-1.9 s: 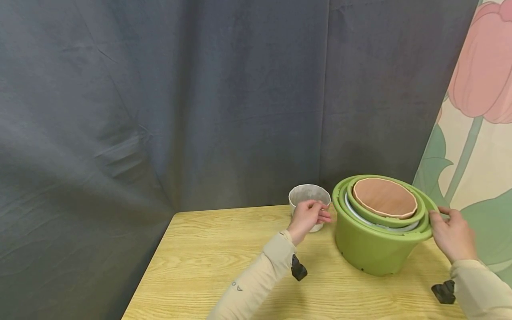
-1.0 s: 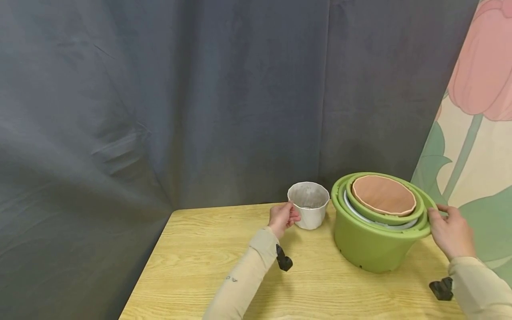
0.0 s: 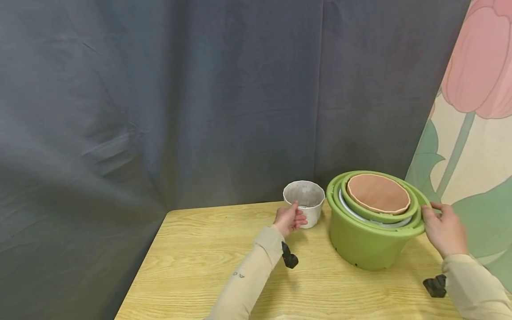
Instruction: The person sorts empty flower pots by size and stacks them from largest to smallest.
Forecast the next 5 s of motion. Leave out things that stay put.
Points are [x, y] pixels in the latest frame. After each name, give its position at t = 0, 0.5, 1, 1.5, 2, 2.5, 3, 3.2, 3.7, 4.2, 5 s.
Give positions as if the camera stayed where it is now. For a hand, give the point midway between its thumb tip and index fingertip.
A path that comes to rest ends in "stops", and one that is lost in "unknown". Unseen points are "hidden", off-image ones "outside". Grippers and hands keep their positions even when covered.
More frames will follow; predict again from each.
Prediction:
small white faceted flower pot: [304, 204] [304, 204] [304, 204] [303, 205] [302, 205] [299, 204] [295, 204] [294, 204] [296, 199] [298, 195] [302, 181]
left hand: [306, 207] [306, 209] [306, 210] [303, 211] [301, 211] [299, 211] [296, 210] [294, 210] [293, 205] [293, 201] [295, 192]

